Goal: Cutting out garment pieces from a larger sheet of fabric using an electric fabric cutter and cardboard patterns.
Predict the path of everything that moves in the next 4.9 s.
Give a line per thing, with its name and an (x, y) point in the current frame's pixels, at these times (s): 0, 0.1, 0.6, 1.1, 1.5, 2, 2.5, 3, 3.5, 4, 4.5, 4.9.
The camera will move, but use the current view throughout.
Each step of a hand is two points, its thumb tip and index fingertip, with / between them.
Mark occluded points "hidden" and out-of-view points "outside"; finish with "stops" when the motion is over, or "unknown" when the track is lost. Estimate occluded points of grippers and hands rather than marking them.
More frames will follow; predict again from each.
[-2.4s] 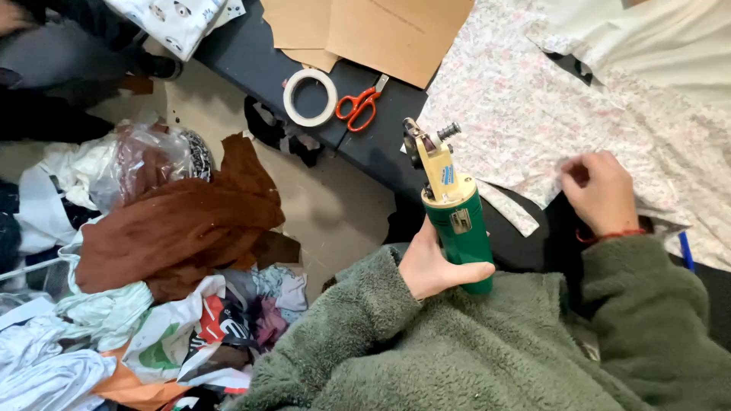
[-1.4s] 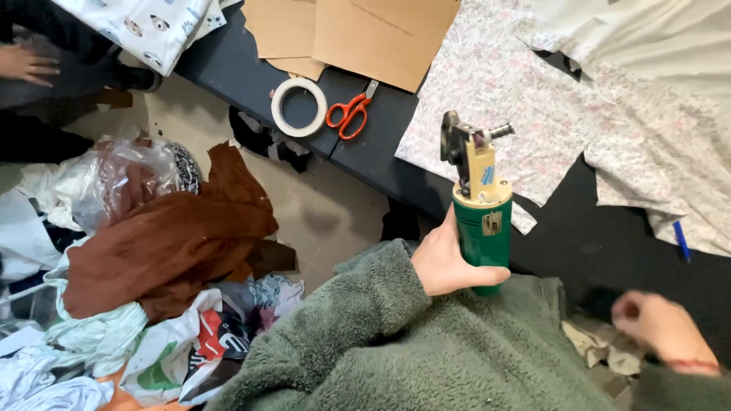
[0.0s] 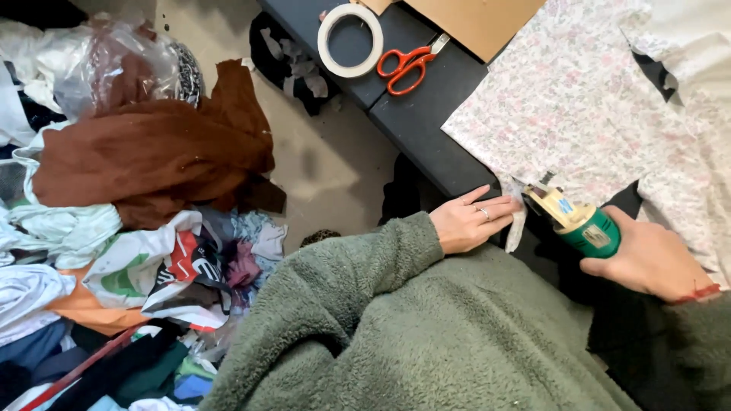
green electric fabric cutter: (580, 223) (581, 219) (550, 187) (514, 164) (554, 242) (529, 240) (536, 215) (531, 147) (556, 101) (599, 56) (593, 140) outside
floral fabric offcut strip: (515, 223) (516, 224) (515, 219) (507, 215) (490, 175) (518, 172) (514, 159) (514, 75) outside outside outside outside
left hand: (484, 229)/(512, 215) (485, 231)/(515, 217) (488, 233)/(515, 220) (502, 235)/(509, 224) (474, 176)/(462, 175) (500, 171)/(518, 165) (493, 170)/(502, 168) (469, 133)/(479, 129) (454, 60)/(469, 58) (456, 24)/(470, 24) outside (539, 167)/(567, 137)
right hand: (587, 266)/(602, 222) (586, 261)/(599, 212) (557, 226)/(567, 179) (524, 201)/(536, 159) (543, 274)/(568, 241) (503, 248)/(528, 239) (510, 225)/(536, 210) (501, 149)/(516, 151) (542, 89)/(534, 100) (592, 37)/(577, 56) (567, 156)/(570, 149) (702, 186)/outside

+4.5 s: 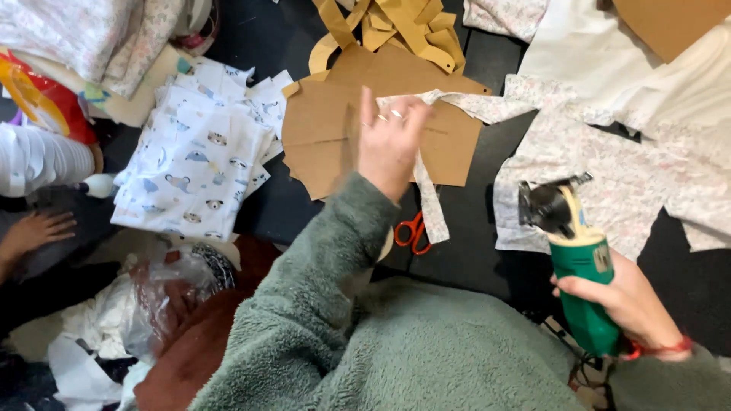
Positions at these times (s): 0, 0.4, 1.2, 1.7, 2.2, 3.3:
green electric fabric cutter: (580, 258) (722, 200) (660, 139) (635, 121) (695, 250) (659, 207)
floral fabric offcut strip: (440, 99) (505, 94) (505, 94) (505, 94) (509, 89) (451, 140)
left hand: (411, 129)/(427, 115) (544, 283)/(555, 249) (542, 274)/(553, 260) (541, 276)/(552, 263) (569, 137)/(573, 126) (494, 196)/(488, 186)
right hand: (565, 283)/(564, 267) (704, 233)/(722, 203) (671, 172)/(658, 134) (646, 155)/(643, 116) (681, 274)/(674, 260) (640, 229)/(648, 208)

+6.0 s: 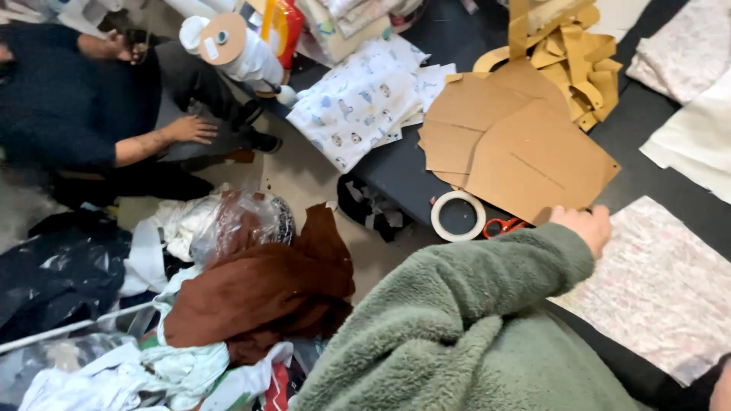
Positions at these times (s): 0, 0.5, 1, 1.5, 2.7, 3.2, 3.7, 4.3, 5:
cut floral garment piece: (651, 285) hidden hidden hidden (582, 204) (594, 221) (577, 110) hidden hidden
folded bundle of floral pieces: hidden hidden hidden outside (466, 159) (482, 179) (472, 185) (488, 172) (318, 66)
left hand: (597, 248)/(591, 226) (543, 193)/(533, 158) (378, 35)/(376, 5) outside (431, 105)/(423, 93) (456, 154)/(448, 139) (537, 290)/(544, 272) (458, 150)/(429, 124) (293, 61)/(257, 32)

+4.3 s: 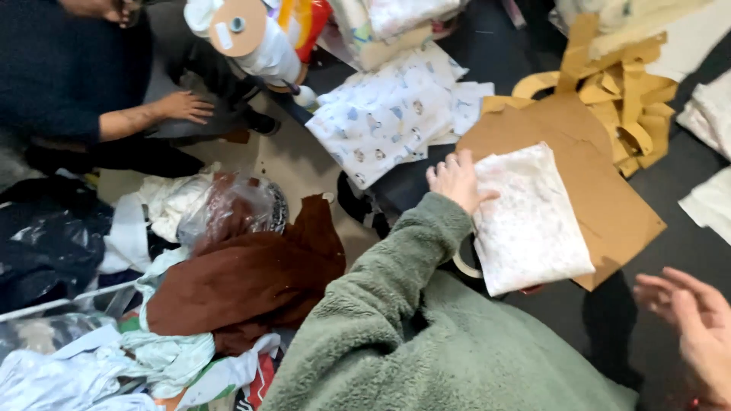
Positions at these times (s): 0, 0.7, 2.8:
folded bundle of floral pieces: (529, 219) (355, 89) hidden
left hand: (496, 190)/(466, 158) (327, 81)/(288, 45) unknown
right hand: (682, 290)/(668, 272) (728, 240)/outside outside

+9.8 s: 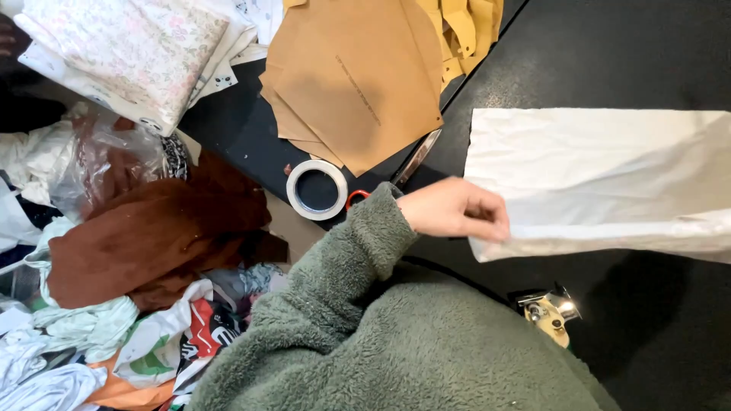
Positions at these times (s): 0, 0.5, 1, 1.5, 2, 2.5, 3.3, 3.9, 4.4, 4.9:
large floral fabric sheet: (605, 183) (600, 167) (609, 176) (616, 193) (593, 193) (600, 212) (550, 185) stops
blue pen: hidden hidden hidden (651, 247) (663, 242) (659, 246) (572, 195) (458, 76) hidden hidden
stack of brown cardboard patterns: (354, 80) (354, 80) (354, 80) (354, 80) (354, 80) (354, 80) (354, 80) (344, 75) (475, 112) (399, 138)
left hand: (498, 239)/(500, 236) (489, 142)/(483, 134) (477, 153)/(470, 141) (467, 219)/(456, 212) (462, 228)/(456, 222) (505, 242)/(531, 225) (482, 258)/(501, 224) (291, 114)/(260, 95) (327, 140)/(321, 112) (338, 140)/(323, 78)

